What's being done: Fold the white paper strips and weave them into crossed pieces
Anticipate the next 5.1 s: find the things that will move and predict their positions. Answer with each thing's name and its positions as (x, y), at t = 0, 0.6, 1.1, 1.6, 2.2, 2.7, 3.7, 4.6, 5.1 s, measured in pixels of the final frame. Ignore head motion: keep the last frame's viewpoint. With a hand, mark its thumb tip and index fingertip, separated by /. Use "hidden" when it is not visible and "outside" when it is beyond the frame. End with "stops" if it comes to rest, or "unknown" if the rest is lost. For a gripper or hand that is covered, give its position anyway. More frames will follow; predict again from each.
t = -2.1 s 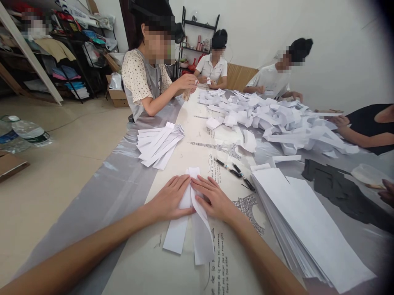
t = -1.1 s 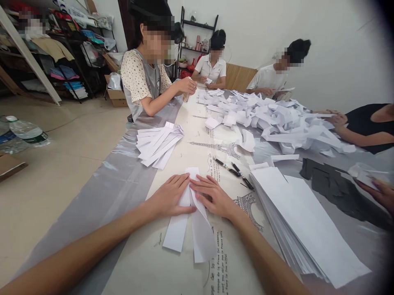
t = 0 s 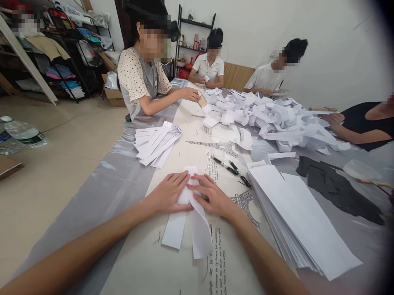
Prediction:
white paper strip with lengthwise folds: (199, 215) (199, 213) (193, 205) (194, 206) (193, 207) (194, 207) (194, 206) (196, 209) (195, 210)
left hand: (195, 207)/(194, 177) (196, 194)/(193, 181) (192, 192)/(189, 177) (192, 192)/(190, 177) (192, 192)/(189, 177) (192, 191)/(189, 176) (188, 189)/(198, 182) (201, 194)/(199, 169) (201, 194)/(199, 168)
right hand: (196, 195)/(187, 187) (196, 197)/(192, 188) (208, 222)/(188, 213) (204, 237)/(200, 212) (213, 253)/(198, 230) (203, 257)/(197, 229) (196, 274)/(194, 233) unknown

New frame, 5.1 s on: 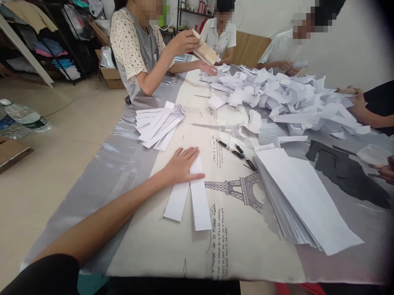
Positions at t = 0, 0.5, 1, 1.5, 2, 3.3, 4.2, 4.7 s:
white paper strip with lengthwise folds: (198, 190) (198, 189) (198, 190) (198, 188) (197, 188) (198, 178) (210, 201) (197, 186)
flat white paper strip: (179, 192) (179, 192) (179, 192) (179, 192) (179, 192) (176, 211) (179, 203) (179, 203)
left hand: (205, 175)/(203, 150) (205, 175)/(202, 151) (204, 181)/(201, 150) (204, 173)/(201, 150) (203, 171)/(202, 150) (185, 176)/(186, 175) (189, 177)/(198, 166) (190, 181)/(194, 171)

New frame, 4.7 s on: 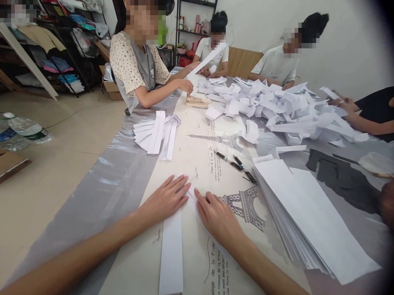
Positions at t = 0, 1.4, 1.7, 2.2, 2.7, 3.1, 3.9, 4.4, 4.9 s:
white paper strip with lengthwise folds: (195, 202) (197, 201) (200, 202) (202, 203) (202, 203) (202, 204) (199, 198) (198, 197) (200, 201)
left hand: (188, 197)/(191, 186) (198, 189)/(189, 168) (200, 191)/(189, 168) (200, 190)/(193, 167) (200, 191)/(192, 167) (200, 191)/(194, 167) (197, 189)/(191, 165) (190, 181)/(190, 168) (185, 177)/(189, 186)
right hand: (201, 202)/(195, 191) (209, 207)/(203, 198) (218, 216)/(205, 205) (224, 242)/(206, 225) (226, 256)/(209, 235) (228, 254)/(211, 232) (208, 213)/(200, 202) (205, 204)/(206, 207) (208, 202)/(212, 205)

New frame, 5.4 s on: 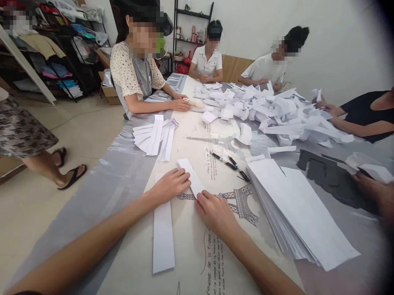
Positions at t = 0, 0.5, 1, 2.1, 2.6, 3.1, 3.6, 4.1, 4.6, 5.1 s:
left hand: (183, 178)/(185, 185) (194, 187)/(189, 183) (185, 183)/(190, 180) (192, 179)/(186, 179) (191, 179)/(186, 163) (187, 165)/(182, 162) (185, 159)/(184, 159) (193, 176)/(192, 180) (195, 186)/(193, 181) (193, 185)/(194, 179)
right hand: (201, 200)/(202, 209) (204, 195)/(200, 185) (198, 201)/(190, 191) (198, 204)/(191, 187) (198, 204)/(190, 187) (199, 204)/(190, 190) (199, 203)/(190, 189) (199, 202)/(192, 185) (201, 203)/(192, 186) (200, 207)/(191, 190)

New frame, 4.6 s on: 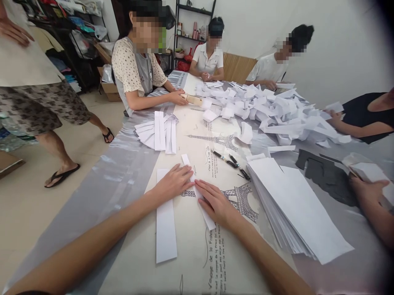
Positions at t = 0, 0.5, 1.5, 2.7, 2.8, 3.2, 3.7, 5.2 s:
white paper strip with lengthwise folds: (196, 189) (195, 185) (198, 194) (194, 184) (195, 184) (201, 182) (198, 175) (196, 184)
flat white paper strip: (165, 212) (165, 212) (165, 212) (165, 212) (165, 212) (165, 212) (165, 212) (185, 190)
left hand: (196, 183)/(195, 178) (194, 182)/(195, 177) (194, 192)/(191, 190) (171, 170)/(167, 175) (173, 165)/(171, 172) (174, 173)/(179, 168) (171, 162)/(173, 161) (185, 183)/(186, 172)
right hand: (202, 199)/(194, 183) (201, 204)/(193, 187) (210, 201)/(206, 198) (216, 195)/(214, 194) (218, 194)/(217, 197) (224, 189)/(222, 191) (226, 188)/(224, 185) (212, 213)/(200, 217)

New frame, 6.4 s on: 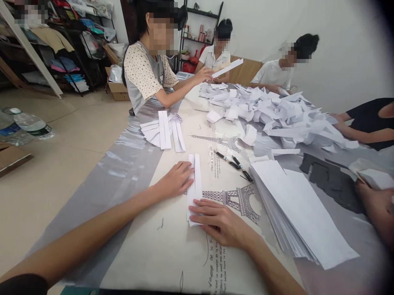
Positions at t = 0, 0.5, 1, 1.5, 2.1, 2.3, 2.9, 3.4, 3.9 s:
left hand: (193, 180)/(196, 173) (196, 180)/(196, 168) (193, 179)/(194, 167) (191, 178)/(193, 163) (191, 178)/(192, 162) (191, 177)/(192, 163) (190, 178)/(193, 164) (190, 178)/(193, 165) (191, 164)/(191, 162)
right hand: (202, 226)/(190, 222) (202, 224)/(189, 221) (201, 225)/(187, 217) (200, 224)/(187, 216) (197, 222)/(184, 214) (195, 220)/(183, 210) (196, 220)/(181, 217) (196, 221)/(184, 217) (195, 222)/(185, 217)

